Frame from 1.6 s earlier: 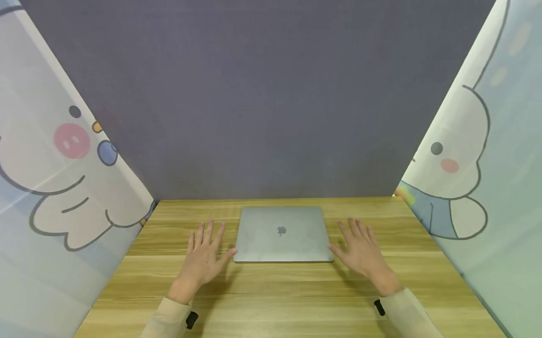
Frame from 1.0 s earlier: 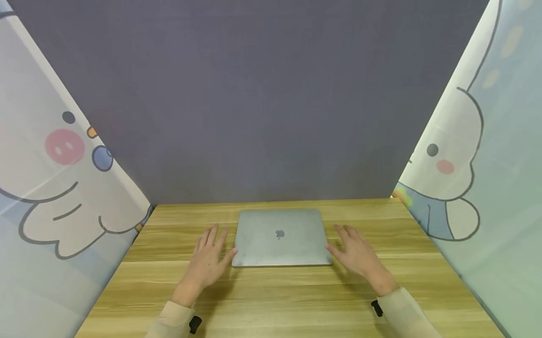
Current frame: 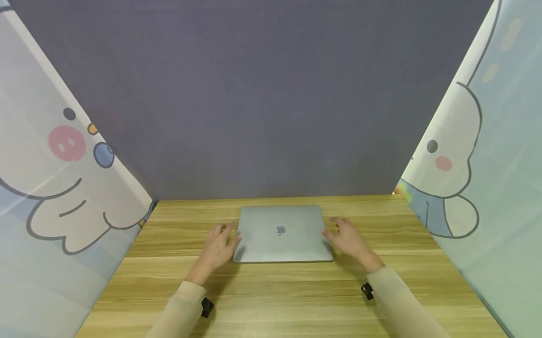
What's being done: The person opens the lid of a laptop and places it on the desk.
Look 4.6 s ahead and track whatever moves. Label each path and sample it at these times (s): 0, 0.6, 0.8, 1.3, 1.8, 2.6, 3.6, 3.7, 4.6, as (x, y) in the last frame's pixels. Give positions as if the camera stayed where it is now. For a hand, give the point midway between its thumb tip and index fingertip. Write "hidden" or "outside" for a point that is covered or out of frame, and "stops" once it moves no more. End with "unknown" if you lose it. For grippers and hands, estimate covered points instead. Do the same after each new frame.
silver laptop: (282, 233) (282, 233) (282, 233) (282, 233) (282, 233) (283, 233) (283, 242) (283, 244) (286, 259)
left hand: (235, 233) (239, 230) (240, 229) (240, 228) (239, 230) (236, 236) (232, 243) (232, 245) (235, 259)
right hand: (329, 227) (324, 226) (324, 227) (320, 227) (322, 227) (326, 231) (330, 237) (331, 239) (332, 254)

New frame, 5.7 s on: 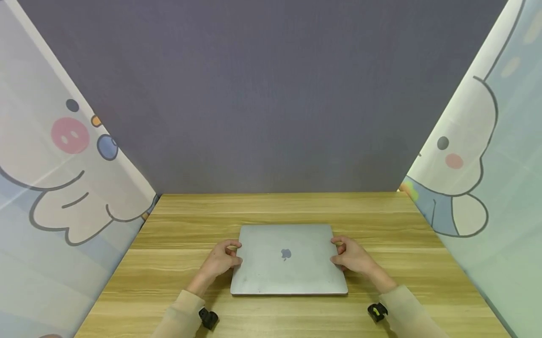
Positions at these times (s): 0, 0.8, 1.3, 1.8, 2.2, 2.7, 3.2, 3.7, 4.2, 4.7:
right hand: (333, 256) (334, 256) (334, 258) (326, 262) (315, 277) (311, 289) stops

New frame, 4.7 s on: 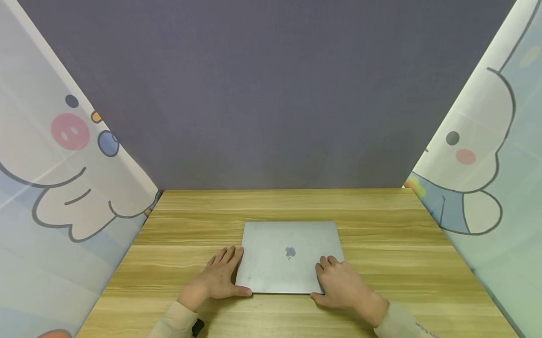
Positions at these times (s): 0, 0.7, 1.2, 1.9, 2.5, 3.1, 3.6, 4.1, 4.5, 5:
right hand: (318, 290) (317, 286) (314, 288) (312, 285) (310, 284) (311, 293) (309, 292) (309, 285) (311, 279) (315, 269)

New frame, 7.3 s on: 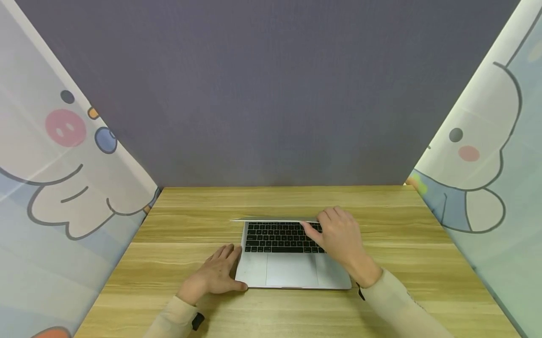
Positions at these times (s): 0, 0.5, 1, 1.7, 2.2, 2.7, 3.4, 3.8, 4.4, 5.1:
silver laptop: (292, 249) (292, 248) (292, 247) (292, 245) (292, 243) (291, 240) (291, 235) stops
right hand: (312, 226) (313, 219) (313, 216) (311, 209) (310, 205) (309, 197) (308, 187) (307, 183) stops

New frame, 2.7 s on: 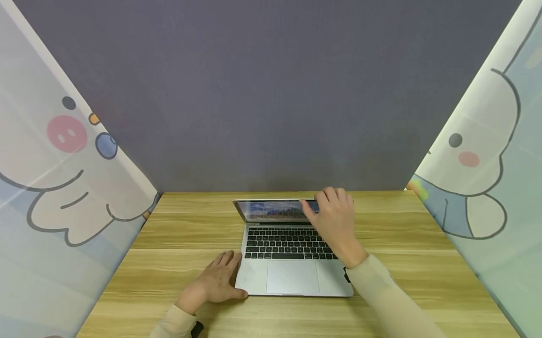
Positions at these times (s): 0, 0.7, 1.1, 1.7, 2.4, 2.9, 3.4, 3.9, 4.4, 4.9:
silver laptop: (292, 246) (292, 241) (292, 239) (292, 239) (293, 239) (292, 239) (293, 237) stops
right hand: (310, 203) (309, 192) (308, 189) (307, 185) (307, 185) (307, 185) (306, 181) (307, 177) (306, 173) (306, 172)

